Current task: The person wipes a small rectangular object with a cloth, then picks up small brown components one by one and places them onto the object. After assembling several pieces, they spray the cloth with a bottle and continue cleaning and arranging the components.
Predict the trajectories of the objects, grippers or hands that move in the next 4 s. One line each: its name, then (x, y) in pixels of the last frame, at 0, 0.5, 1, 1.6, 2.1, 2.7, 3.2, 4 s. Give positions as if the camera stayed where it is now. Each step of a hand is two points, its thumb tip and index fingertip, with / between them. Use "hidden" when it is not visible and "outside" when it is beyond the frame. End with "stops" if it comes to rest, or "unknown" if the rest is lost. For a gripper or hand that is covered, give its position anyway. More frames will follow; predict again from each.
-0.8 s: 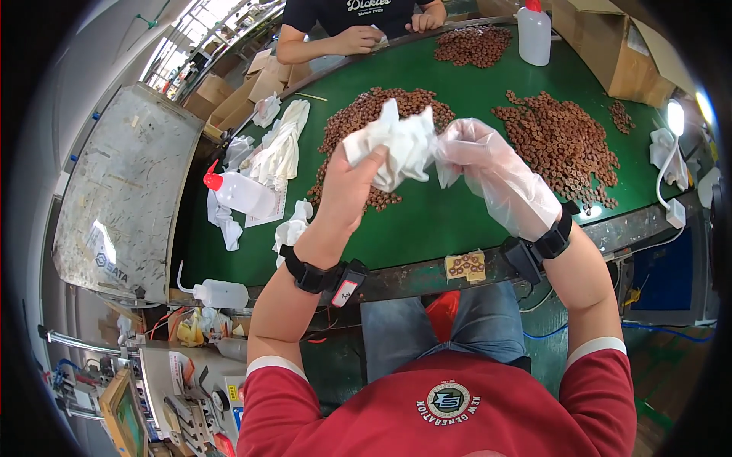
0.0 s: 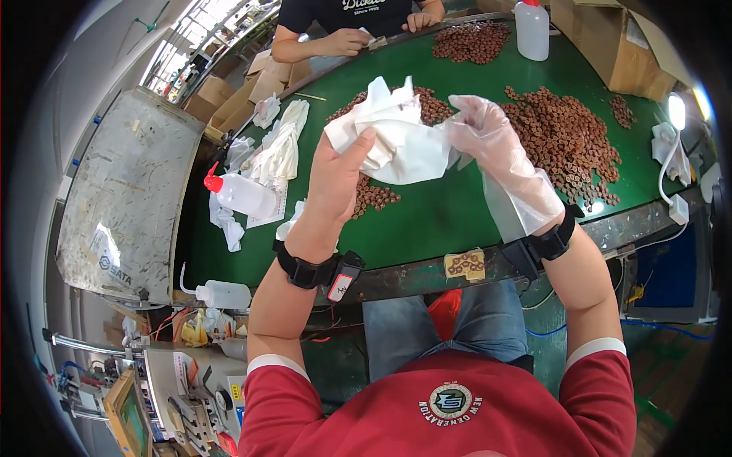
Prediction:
white cloth: (395, 137) (410, 148) (404, 147) (438, 143) (431, 149) (415, 169) (426, 172) (412, 161)
left hand: (373, 128)/(371, 112) (373, 129)/(385, 119) (356, 113)/(372, 105) (421, 155)/(421, 142) (395, 138)/(407, 139) (359, 132)/(374, 133) (400, 135)/(402, 134) (400, 157)/(420, 151)
right hand: (442, 131)/(443, 107) (436, 155)/(440, 143) (443, 142)/(438, 125) (443, 133)/(441, 122) (450, 130)/(447, 118) (464, 112)/(465, 98) (439, 166)/(433, 154) (428, 173)/(411, 148)

